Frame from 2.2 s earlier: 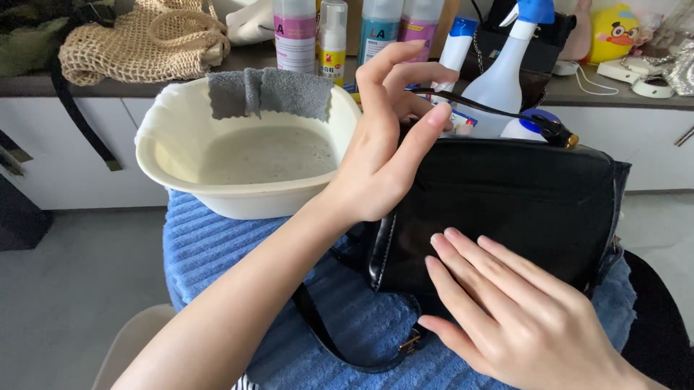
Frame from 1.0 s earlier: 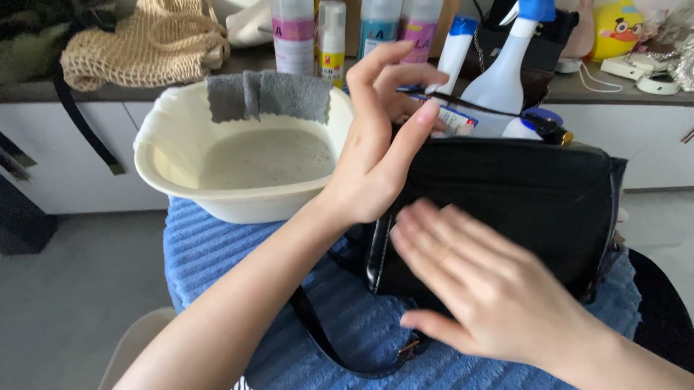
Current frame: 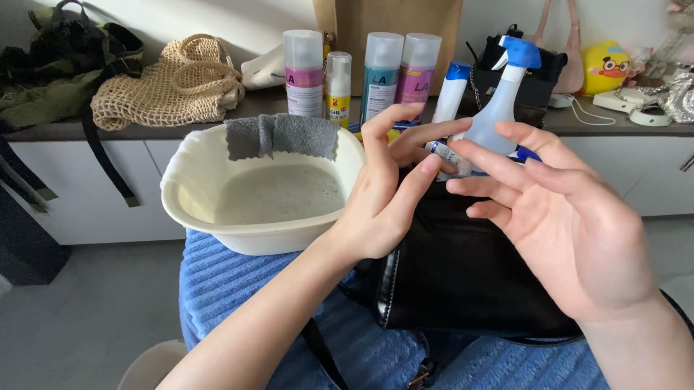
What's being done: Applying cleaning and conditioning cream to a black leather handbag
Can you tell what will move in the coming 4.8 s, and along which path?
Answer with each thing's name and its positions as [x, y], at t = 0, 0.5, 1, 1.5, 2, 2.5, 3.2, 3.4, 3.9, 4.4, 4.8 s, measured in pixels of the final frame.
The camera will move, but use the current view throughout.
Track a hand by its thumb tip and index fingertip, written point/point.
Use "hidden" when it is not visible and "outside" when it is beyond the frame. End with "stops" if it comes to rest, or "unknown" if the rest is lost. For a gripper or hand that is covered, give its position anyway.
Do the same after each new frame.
black leather handbag: [493, 258] [494, 258] [494, 257] [496, 257] [494, 257] [490, 253] [496, 253] [497, 256] [501, 254] [507, 259] [509, 264]
left hand: [430, 162]/[422, 123] [434, 164]/[427, 121] [437, 164]/[428, 116] [436, 164]/[433, 114] [437, 166]/[436, 119] [434, 163]/[431, 116] [433, 159]/[427, 114] [436, 160]/[427, 114] [430, 155]/[421, 113] [434, 159]/[426, 118] [438, 161]/[428, 115]
right hand: [535, 166]/[494, 133] [561, 165]/[499, 127] [546, 166]/[494, 124] [531, 163]/[503, 112] [529, 154]/[503, 111] [529, 221]/[504, 177] [525, 341]/[506, 290] [557, 332]/[551, 279] [502, 384]/[527, 331] [457, 389]/[499, 302] [428, 387]/[475, 326]

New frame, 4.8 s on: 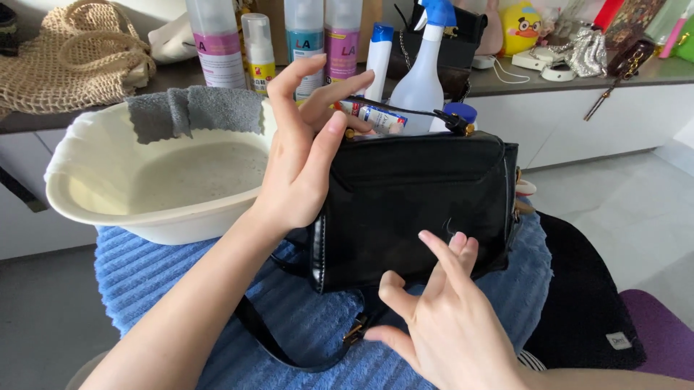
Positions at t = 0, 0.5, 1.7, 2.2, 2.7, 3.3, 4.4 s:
black leather handbag: [414, 211] [412, 207] [407, 196] [404, 192] [403, 193] [407, 187] [401, 190]
left hand: [339, 118]/[325, 70] [334, 112]/[323, 69] [329, 113]/[316, 72] [304, 109]/[306, 73] [292, 109]/[304, 72] [279, 119]/[306, 72] [278, 120]/[306, 76]
right hand: [369, 338]/[406, 277] [387, 348]/[423, 294] [395, 303]/[438, 212] [297, 324]/[318, 204] [303, 309]/[307, 201] [300, 292]/[301, 196] [376, 299]/[381, 226]

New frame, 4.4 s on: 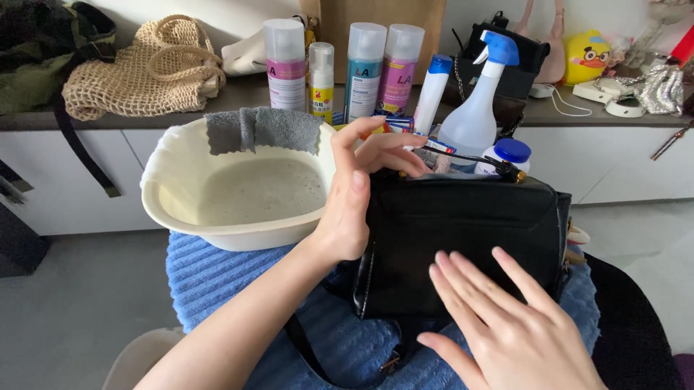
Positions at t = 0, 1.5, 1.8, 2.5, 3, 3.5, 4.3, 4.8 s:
black leather handbag: [462, 248] [466, 251] [470, 248] [474, 246] [472, 247] [473, 247] [474, 258] [476, 262]
left hand: [358, 175]/[382, 130] [378, 171]/[387, 132] [379, 162]/[385, 123] [389, 166]/[389, 126] [397, 162]/[393, 126] [400, 161]/[393, 126] [402, 172]/[392, 131] [403, 177]/[392, 133]
right hand: [419, 336]/[431, 266] [428, 318]/[429, 247] [357, 331]/[366, 242] [419, 324]/[460, 247] [474, 287]/[523, 215] [469, 269]/[520, 205] [447, 329]/[517, 273] [467, 367]/[511, 305]

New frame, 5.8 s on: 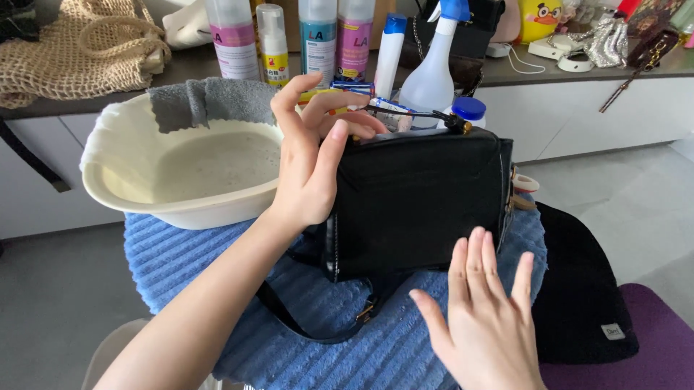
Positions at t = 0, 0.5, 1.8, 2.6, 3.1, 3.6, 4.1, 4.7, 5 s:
left hand: [342, 122]/[324, 85] [338, 120]/[320, 83] [344, 123]/[327, 86] [338, 128]/[330, 86] [328, 130]/[325, 87] stops
right hand: [415, 296]/[463, 241] [293, 369]/[318, 274] [449, 156]/[475, 114] [319, 277]/[321, 181] [394, 210]/[397, 159] [354, 247]/[340, 204] [359, 238]/[345, 209] [339, 288]/[353, 292] [332, 296]/[317, 267]

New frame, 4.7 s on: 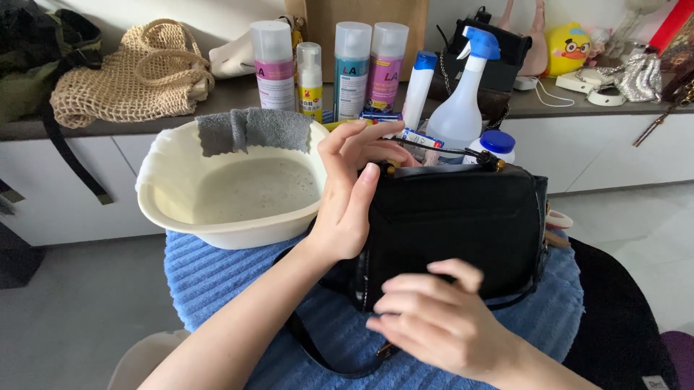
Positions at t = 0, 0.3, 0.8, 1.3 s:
right hand: [371, 322]/[385, 327] [363, 330]/[349, 299] [365, 361]/[395, 356] [387, 252]/[387, 211]

